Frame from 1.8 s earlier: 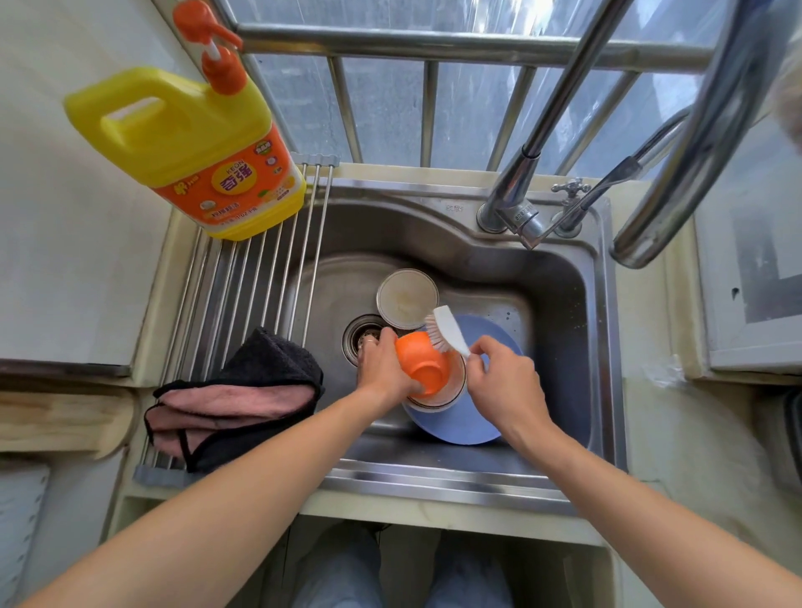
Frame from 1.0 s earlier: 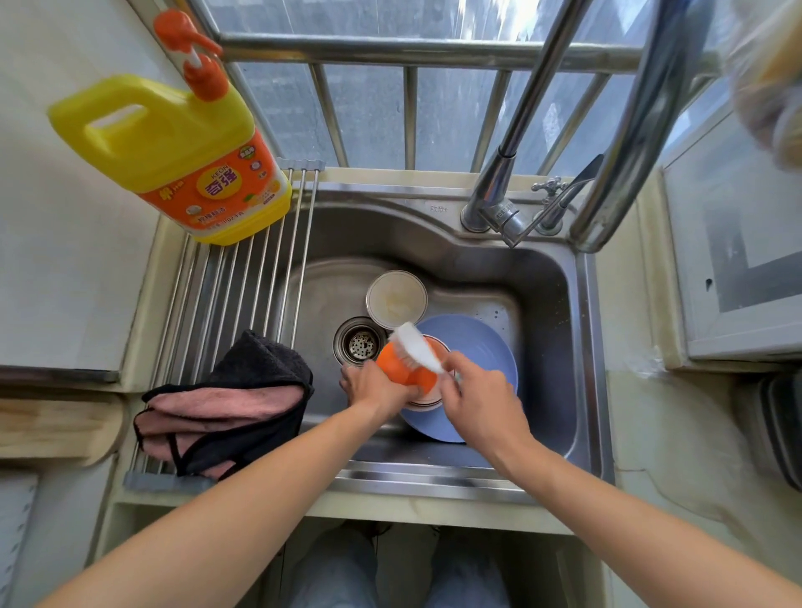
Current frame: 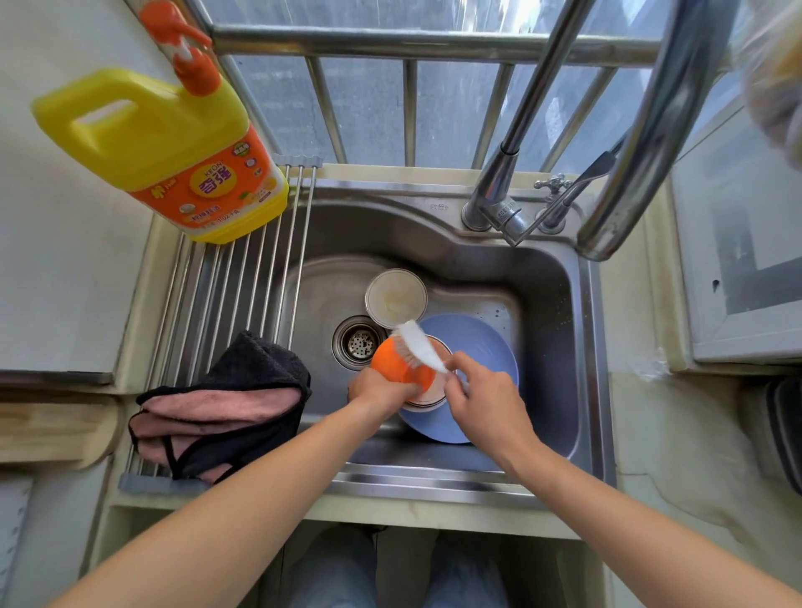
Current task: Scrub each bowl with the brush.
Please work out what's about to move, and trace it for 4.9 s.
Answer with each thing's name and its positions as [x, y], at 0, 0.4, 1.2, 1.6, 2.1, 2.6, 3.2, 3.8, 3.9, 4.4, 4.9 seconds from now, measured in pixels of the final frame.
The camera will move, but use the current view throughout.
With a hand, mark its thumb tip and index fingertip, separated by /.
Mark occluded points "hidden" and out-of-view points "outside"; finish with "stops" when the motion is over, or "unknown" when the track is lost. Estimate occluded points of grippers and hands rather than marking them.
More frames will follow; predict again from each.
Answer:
small orange bowl: [400, 364] [406, 361] [408, 365] [402, 369] [405, 354] [388, 306] [391, 294] stops
white dish brush: [430, 355] [441, 350] [445, 351] [425, 360] [463, 340] [445, 340] [455, 353] [434, 337] [434, 337] [432, 332] [438, 327]
small white bowl with dark rim line: [430, 390] [430, 390] [430, 390] [430, 390] [430, 390] [430, 390] [430, 390] [423, 364] [422, 362] [420, 362] [428, 370]
left hand: [427, 389]/[398, 384] [423, 387]/[383, 355] [415, 386]/[383, 358] [419, 389]/[384, 369] [420, 374]/[396, 356] [385, 339]/[378, 335] [394, 360]/[393, 345] [387, 372]/[393, 355] [380, 378]/[395, 354] [394, 369]/[393, 353] [411, 358]/[409, 354]
right hand: [452, 374]/[449, 370] [456, 366]/[455, 365] [461, 363]/[457, 366] [451, 375]/[444, 375] [484, 357]/[482, 365] [467, 352]/[462, 361] [475, 367]/[475, 374] [442, 362]/[457, 357] [446, 360]/[460, 356] [448, 361]/[453, 366] [446, 355]/[462, 358]

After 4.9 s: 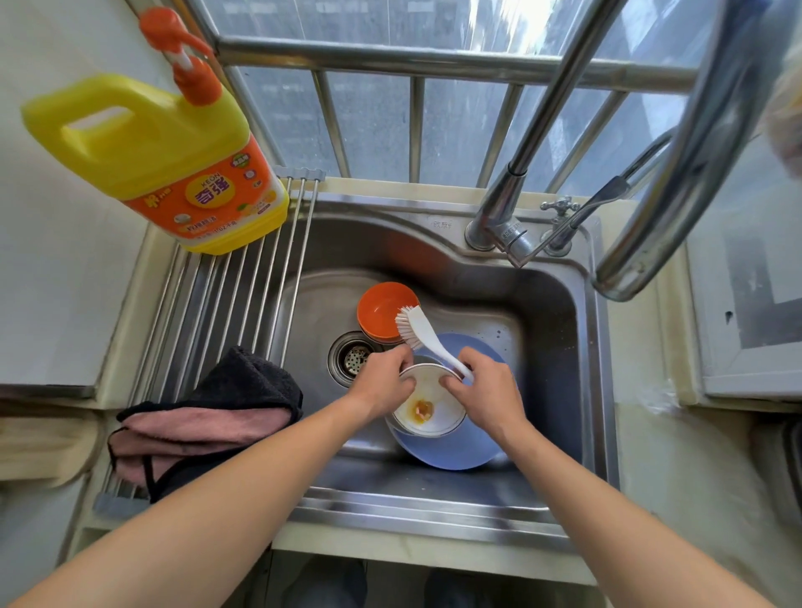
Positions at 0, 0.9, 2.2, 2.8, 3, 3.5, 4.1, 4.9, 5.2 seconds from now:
white dish brush: [437, 347] [440, 409] [439, 398] [437, 403] [441, 387] [449, 378] [436, 364] [511, 351] [498, 341]
small white bowl with dark rim line: [426, 400] [419, 391] [414, 373] [423, 380] [420, 387] [400, 391] [419, 338] [491, 274] [508, 277]
left hand: [408, 379]/[407, 375] [386, 395]/[409, 374] [385, 378]/[409, 341] [385, 384]/[415, 347] [386, 389]/[420, 352] [378, 378]/[398, 357] [389, 339]/[414, 305] [421, 293]/[468, 266] [442, 288]/[455, 252]
right hand: [445, 377]/[461, 381] [465, 415]/[472, 425] [462, 410]/[464, 412] [463, 404]/[462, 412] [478, 434]/[466, 415] [498, 436]/[480, 410] [460, 381]/[461, 381] [530, 368]/[531, 370] [517, 365]/[521, 370]

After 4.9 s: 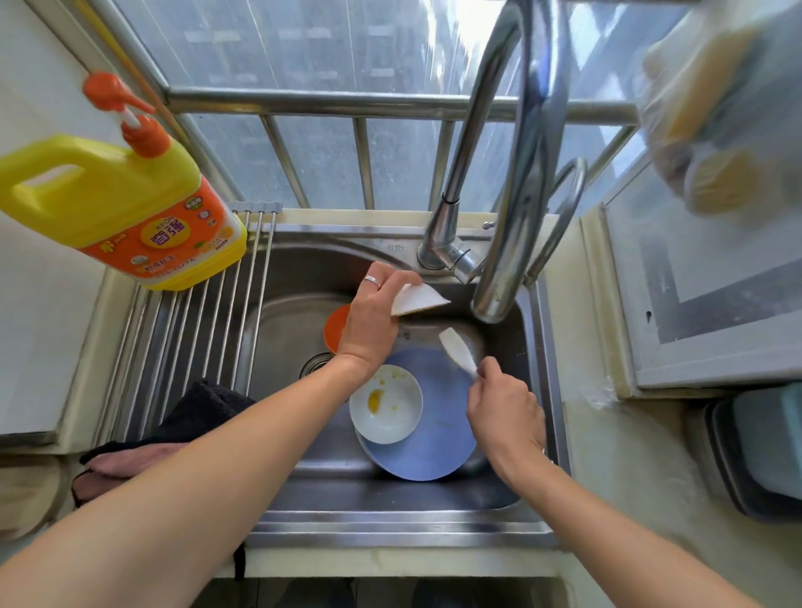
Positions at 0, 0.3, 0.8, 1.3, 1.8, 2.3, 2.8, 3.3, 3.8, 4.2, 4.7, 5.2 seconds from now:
white dish brush: [466, 361] [453, 353] [399, 372] [406, 391] [402, 382] [402, 390] [403, 394] [414, 377] [400, 381] [386, 420] [397, 413] [406, 396]
small white bowl with dark rim line: [416, 298] [429, 298] [391, 339] [380, 376] [379, 390] [379, 393] [374, 405] [388, 405] [369, 397] [376, 393] [375, 399] [380, 403]
left hand: [378, 313]/[417, 285] [397, 307]/[406, 273] [370, 356]/[397, 316] [355, 391]/[387, 348] [354, 399]/[381, 361] [352, 404]/[383, 366] [347, 409]/[371, 383] [364, 410]/[383, 386] [344, 407]/[363, 370] [349, 395]/[379, 363] [351, 403]/[381, 370] [355, 401]/[387, 375]
right hand: [484, 376]/[486, 378] [471, 374]/[475, 378] [427, 383]/[422, 389] [431, 403]/[429, 403] [444, 421]/[431, 402] [449, 431]/[431, 410] [451, 432]/[431, 408] [416, 409]/[419, 418] [417, 394]/[429, 408] [412, 419]/[413, 439] [424, 419]/[428, 436] [446, 423]/[442, 419]

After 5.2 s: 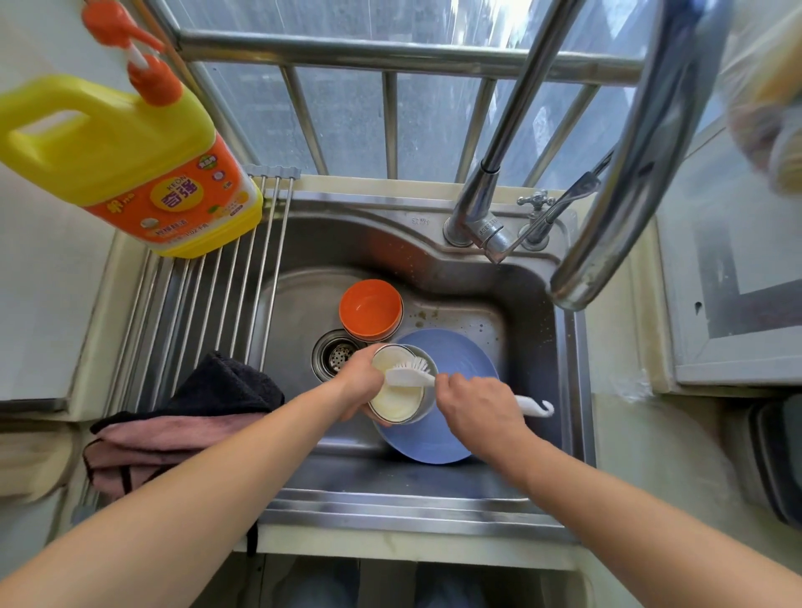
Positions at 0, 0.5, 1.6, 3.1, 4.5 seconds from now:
white dish brush: [424, 379] [415, 400] [426, 382] [427, 388] [418, 375]
right hand: [465, 409]/[461, 405] [439, 409]/[445, 421] [463, 399]/[459, 400] [445, 393]/[460, 407] [447, 385]/[449, 389]

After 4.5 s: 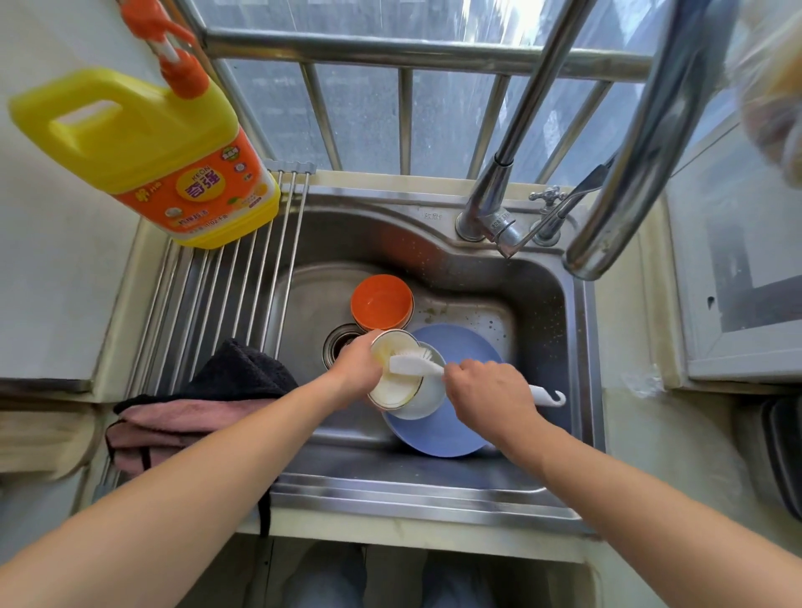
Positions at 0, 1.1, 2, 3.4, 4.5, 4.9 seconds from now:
white dish brush: [429, 367] [415, 397] [424, 392] [448, 346] [453, 349] [418, 341]
small white bowl with dark rim line: [395, 370] [398, 368] [398, 377] [407, 378] [422, 356] [389, 357]
left hand: [374, 366]/[402, 344] [371, 376]/[405, 343] [375, 382]/[411, 351] [379, 391]/[398, 381] [408, 375]/[411, 374] [409, 375]/[399, 361]
right hand: [457, 377]/[459, 382] [438, 402]/[450, 422] [448, 399]/[457, 416] [446, 354]/[456, 376] [446, 370]/[436, 376] [434, 353]/[435, 376]

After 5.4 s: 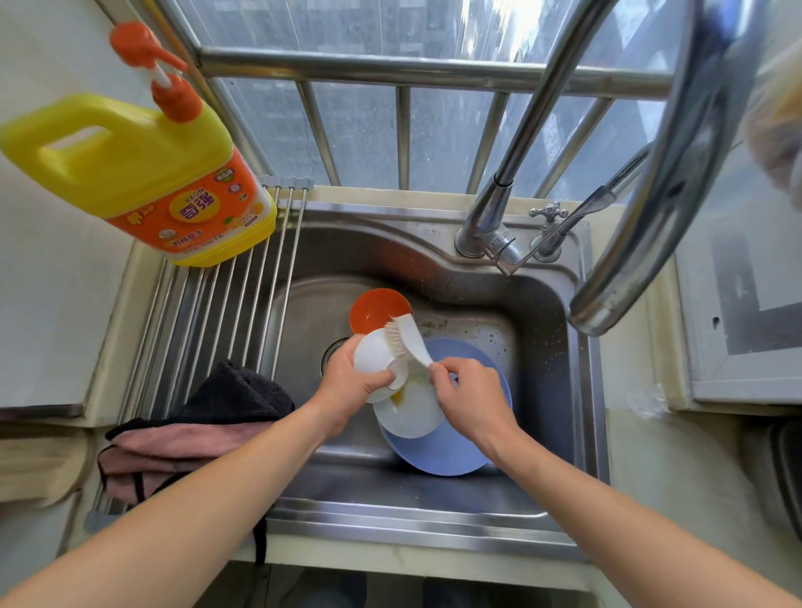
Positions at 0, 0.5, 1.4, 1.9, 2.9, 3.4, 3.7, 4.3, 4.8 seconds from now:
white dish brush: [422, 353] [428, 348] [418, 336] [418, 327] [428, 335] [438, 320] [423, 322] [396, 337] [418, 331]
small white bowl with dark rim line: [380, 364] [381, 354] [380, 338] [376, 330] [377, 338] [390, 345] [407, 371] [375, 341] [375, 338]
left hand: [397, 376]/[386, 341] [399, 365]/[388, 332] [397, 356]/[393, 321] [391, 346]/[384, 313] [392, 354]/[383, 321] [398, 356]/[388, 324] [412, 391]/[408, 356] [388, 354]/[380, 332] [389, 354]/[380, 336]
right hand: [437, 364]/[434, 390] [440, 355]/[437, 384] [434, 350]/[426, 374] [431, 338]/[431, 368] [438, 339]/[438, 371] [428, 326]/[428, 340] [423, 343]/[421, 347] [420, 359]/[400, 344] [433, 345]/[421, 330]

